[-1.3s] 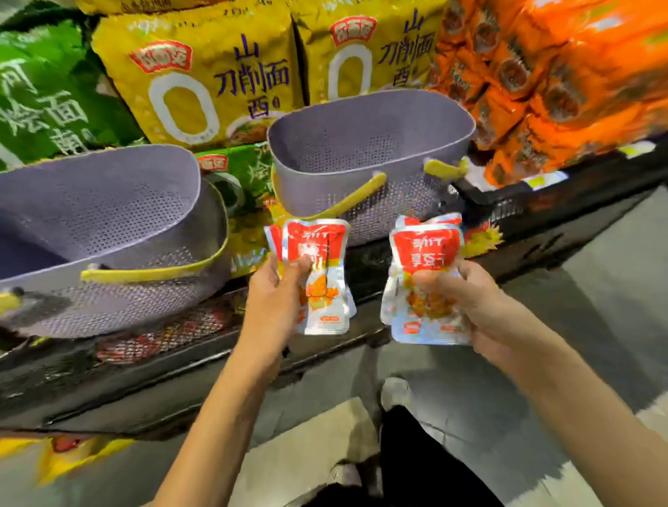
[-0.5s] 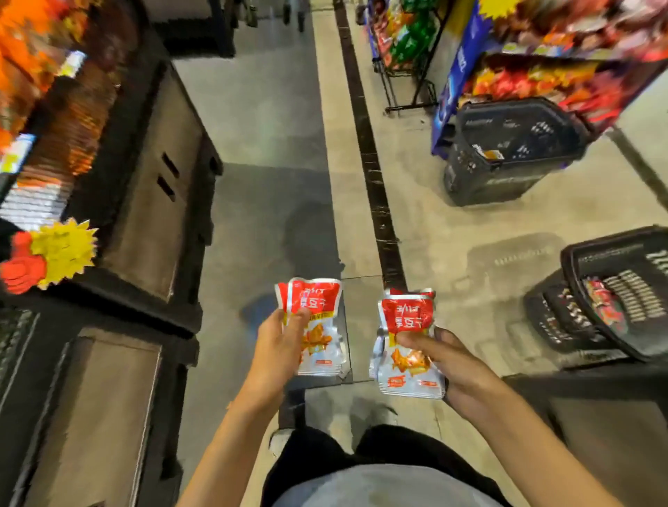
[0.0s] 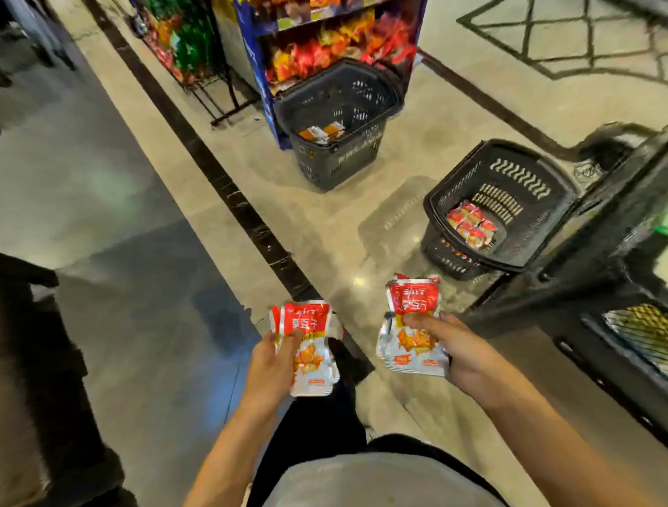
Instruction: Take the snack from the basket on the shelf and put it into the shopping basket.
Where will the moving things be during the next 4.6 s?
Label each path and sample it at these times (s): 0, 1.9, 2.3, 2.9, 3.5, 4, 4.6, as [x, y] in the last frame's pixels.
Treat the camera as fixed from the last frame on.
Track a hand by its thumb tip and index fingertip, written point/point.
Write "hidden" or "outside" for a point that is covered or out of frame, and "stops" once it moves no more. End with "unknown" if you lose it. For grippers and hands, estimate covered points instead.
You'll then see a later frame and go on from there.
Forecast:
bunch of red and white snack packets: [307, 347] [468, 208] [465, 209] [471, 201] stops
bunch of red and white snack packets: [414, 326] [485, 218] [478, 217] stops
left hand: [296, 328]/[309, 336] [470, 201]/[461, 202] [464, 208]/[457, 201] [469, 201]/[466, 194] [531, 154]/[534, 157] [510, 130]/[513, 129] [498, 176]/[509, 184]
right hand: [396, 323]/[389, 317] [477, 217]/[483, 218] [476, 213]/[483, 217] [483, 215]/[495, 218] [533, 163]/[537, 166] [549, 157]/[558, 159] [476, 224]/[491, 238]

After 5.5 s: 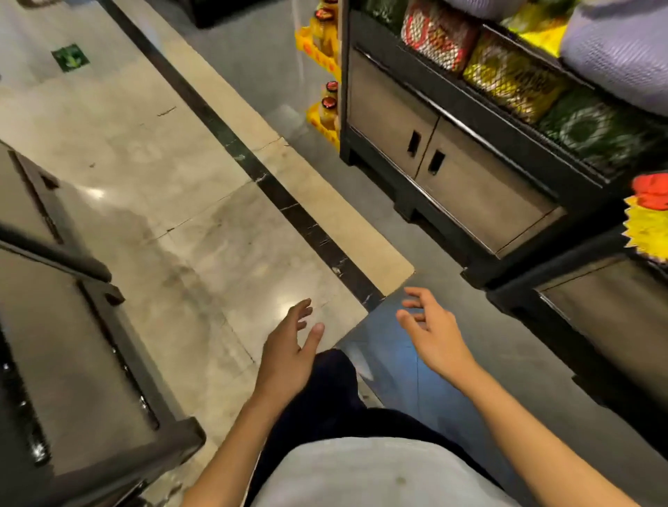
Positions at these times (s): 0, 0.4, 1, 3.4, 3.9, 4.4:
red and white snack packet: hidden hidden hidden hidden [628, 52] outside
left hand: [322, 315]/[314, 290] [406, 176]/[406, 162] outside outside outside outside
right hand: [400, 304]/[403, 284] [466, 205]/[473, 193] outside unknown

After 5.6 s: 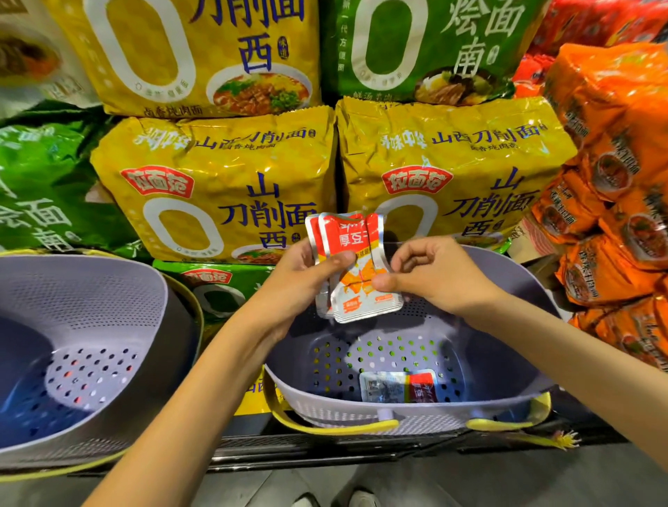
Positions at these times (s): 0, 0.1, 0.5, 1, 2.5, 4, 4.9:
red and white snack packet: [334, 266] [333, 266] [338, 269] [339, 270] [364, 271] hidden hidden
red and white snack packet: [358, 267] [356, 268] [355, 270] [355, 272] [371, 274] hidden hidden
red and white snack packet: [398, 387] [398, 387] [395, 388] [393, 356] [490, 327] hidden hidden
left hand: [354, 255]/[357, 247] [352, 258]/[356, 249] [349, 254]/[352, 242] [349, 255]/[353, 242] [349, 241]/[359, 246] unknown
right hand: [373, 286]/[394, 282] [383, 321]/[402, 316] [414, 368]/[407, 364] [402, 363]/[420, 350] [487, 300]/[492, 281] unknown

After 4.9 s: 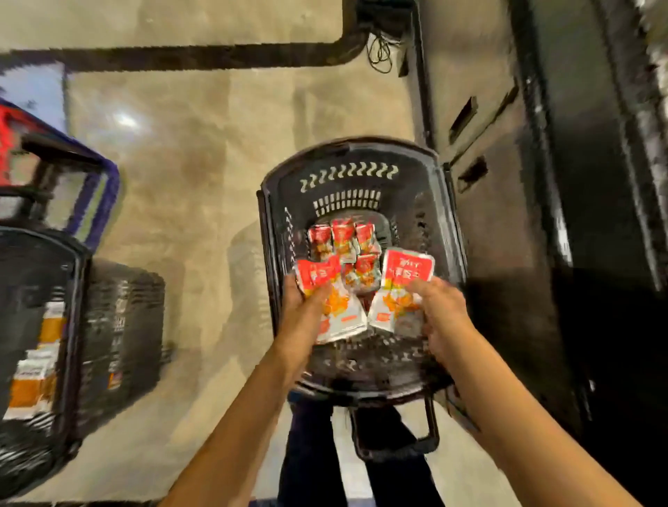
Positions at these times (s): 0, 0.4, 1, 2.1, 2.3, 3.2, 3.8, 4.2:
red and white snack packet: [329, 299] [322, 263] [317, 236] [320, 243] stops
red and white snack packet: [332, 299] [324, 263] [319, 236] [322, 243] stops
red and white snack packet: [401, 292] [376, 231] [362, 237] stops
bunch of red and white snack packets: hidden [343, 316] [343, 316] [343, 310] [343, 311] [345, 309] [343, 317] [326, 314]
bunch of red and white snack packets: hidden [379, 308] [379, 308] [377, 304] [376, 306] [378, 307] [392, 302] [431, 306]
right hand: [402, 287]/[404, 282] [376, 230]/[377, 227] [364, 231]/[369, 231] [371, 304]/[385, 301] [370, 307]/[388, 300] [364, 308]/[377, 303] [379, 303]/[389, 298] [408, 311]/[416, 303]

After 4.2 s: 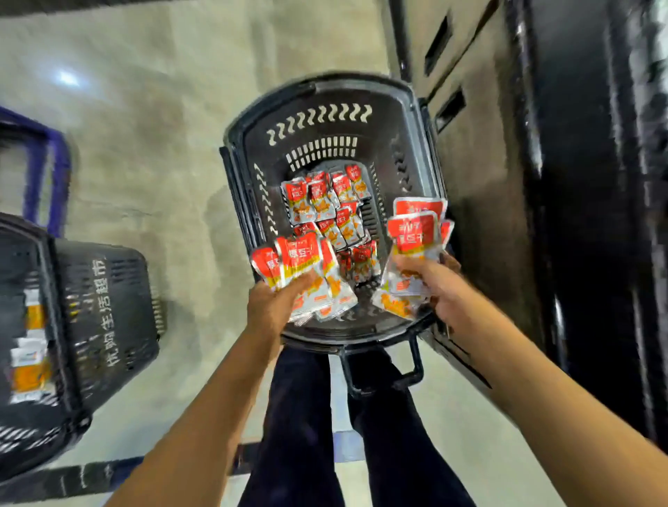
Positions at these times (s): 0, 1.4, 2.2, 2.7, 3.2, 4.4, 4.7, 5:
bunch of red and white snack packets: [305, 276] hidden outside hidden hidden hidden hidden hidden

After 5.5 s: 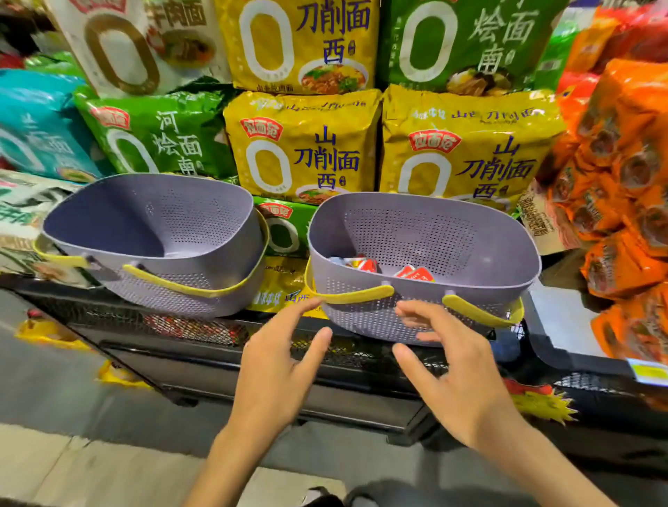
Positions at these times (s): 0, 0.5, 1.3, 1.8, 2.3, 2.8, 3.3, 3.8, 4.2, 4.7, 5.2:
left hand: [330, 331]/[325, 301] [270, 450]/[276, 426] outside unknown
right hand: [387, 347]/[386, 308] [334, 489]/[350, 458] unknown

